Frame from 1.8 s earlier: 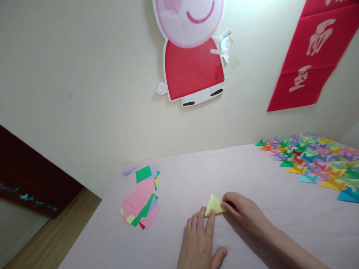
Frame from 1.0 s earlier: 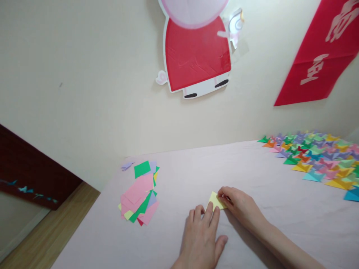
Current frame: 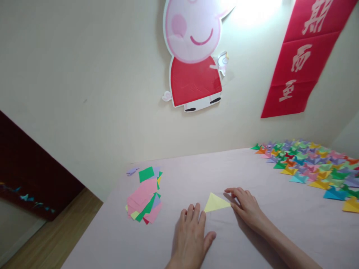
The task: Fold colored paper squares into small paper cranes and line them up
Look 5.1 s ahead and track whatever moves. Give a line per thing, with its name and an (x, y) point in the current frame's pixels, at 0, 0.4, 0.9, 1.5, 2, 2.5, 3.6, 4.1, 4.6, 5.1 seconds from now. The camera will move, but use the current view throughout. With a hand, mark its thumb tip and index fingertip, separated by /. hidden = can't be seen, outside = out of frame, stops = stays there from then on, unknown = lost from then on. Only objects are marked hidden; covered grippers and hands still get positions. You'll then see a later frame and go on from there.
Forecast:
pale yellow paper square: (215, 203) (213, 203) (216, 214) (213, 210) (212, 209) (211, 211) (213, 210) (211, 209) (223, 225) (213, 214)
left hand: (213, 233)/(205, 213) (203, 232)/(199, 201) (219, 247)/(211, 208) (215, 250)/(208, 206) (228, 257)/(215, 218) (231, 258)/(216, 217) (229, 259)/(211, 224) (207, 237)/(208, 223) (214, 211)/(216, 210) (209, 224)/(213, 227)
right hand: (235, 203)/(225, 193) (221, 208)/(214, 196) (225, 211)/(225, 217) (217, 204)/(219, 210) (214, 202)/(210, 199) (213, 202)/(211, 206) (226, 203)/(219, 190) (218, 208)/(218, 206) (231, 247)/(215, 226) (222, 218)/(223, 226)

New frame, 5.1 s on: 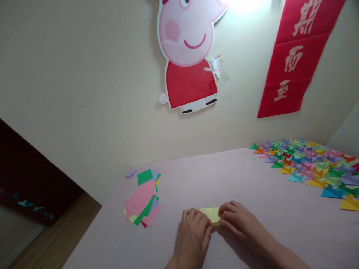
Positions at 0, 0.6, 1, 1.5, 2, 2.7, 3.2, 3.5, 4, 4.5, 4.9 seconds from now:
pale yellow paper square: (212, 216) (211, 215) (212, 215) (211, 214) (213, 215) (205, 192) (204, 176) (202, 180) (202, 182) (201, 188) (201, 188)
left hand: (208, 226)/(212, 229) (227, 258)/(217, 220) (228, 259)/(216, 221) (230, 258)/(216, 223) (223, 256)/(207, 225) (205, 206)/(198, 183) (202, 179)/(202, 174) (202, 181)/(203, 176) (202, 179)/(207, 179) stops
right hand: (220, 219)/(222, 228) (218, 208)/(219, 212) (217, 208)/(216, 212) (216, 210)/(215, 212) (224, 218)/(213, 203) (211, 193)/(209, 191) (212, 178)/(213, 180) (210, 183)/(207, 180) (209, 184)/(208, 187) stops

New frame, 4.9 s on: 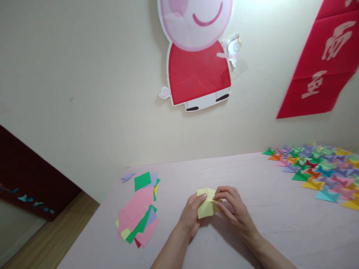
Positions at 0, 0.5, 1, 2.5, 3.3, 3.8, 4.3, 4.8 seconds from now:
pale yellow paper square: (207, 203) (208, 210) (213, 206) (209, 195) (207, 197) (206, 201) (209, 204) (207, 199)
left hand: (209, 194)/(212, 194) (209, 194)/(210, 191) (212, 197)/(212, 200) (211, 195)/(202, 190) (207, 191)/(207, 193) (207, 193)/(203, 189) (210, 195)/(205, 191) (205, 190)/(200, 187)
right hand: (217, 200)/(215, 201) (217, 206)/(216, 210) (217, 202)/(215, 202) (220, 194)/(220, 198) (217, 200)/(214, 202) (219, 201)/(216, 204) stops

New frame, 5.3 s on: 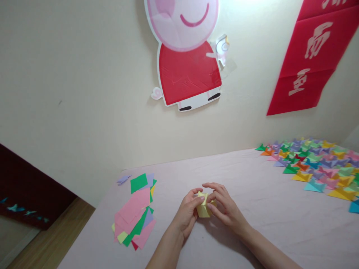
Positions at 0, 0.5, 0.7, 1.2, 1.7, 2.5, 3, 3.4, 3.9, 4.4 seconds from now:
pale yellow paper square: (204, 205) (207, 205) (208, 204) (208, 203) (208, 202) (208, 192) (209, 196) (210, 202) stops
left hand: (206, 196)/(203, 190) (208, 197)/(208, 198) (207, 197)/(207, 200) (207, 196)/(207, 199) (205, 196)/(205, 200) (204, 196)/(204, 201) (204, 196)/(206, 200) (207, 197)/(207, 199) (209, 198)/(207, 199) (213, 201)/(212, 207)
right hand: (209, 203)/(208, 205) (210, 198)/(209, 201) (210, 197)/(210, 200) (210, 195)/(210, 196) (210, 196)/(210, 200) (213, 198)/(208, 193) (208, 201)/(206, 197) (209, 196)/(213, 201) (207, 197)/(211, 202) (209, 194)/(211, 201)

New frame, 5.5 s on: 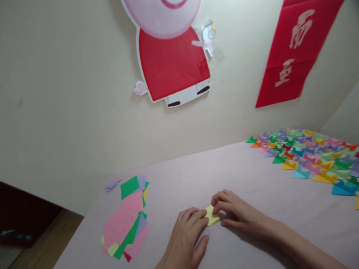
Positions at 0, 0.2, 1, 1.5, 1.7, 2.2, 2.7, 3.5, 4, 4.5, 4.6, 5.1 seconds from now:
left hand: (203, 237)/(213, 223) (203, 237)/(212, 226) (207, 239)/(215, 225) (210, 241)/(217, 222) (211, 241)/(217, 223) (209, 241)/(217, 222) (209, 244)/(214, 230) (207, 229)/(214, 220) (212, 230)/(214, 228) (210, 225)/(213, 228) (210, 226)/(213, 227) (208, 220)/(211, 225)
right hand: (221, 221)/(215, 220) (216, 217)/(214, 223) (212, 211)/(214, 215) (212, 211)/(214, 215) (212, 210)/(214, 215) (219, 216)/(210, 208) (220, 204)/(209, 200) (219, 214)/(212, 218) (220, 217)/(214, 223) (221, 223)/(215, 221) stops

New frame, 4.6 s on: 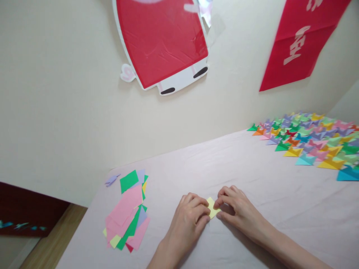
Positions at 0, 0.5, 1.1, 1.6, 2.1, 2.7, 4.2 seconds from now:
left hand: (209, 217)/(212, 218) (207, 211)/(211, 216) (206, 208)/(208, 213) (205, 208)/(207, 213) (202, 209)/(208, 211) (203, 208)/(208, 211) (202, 212)/(208, 204)

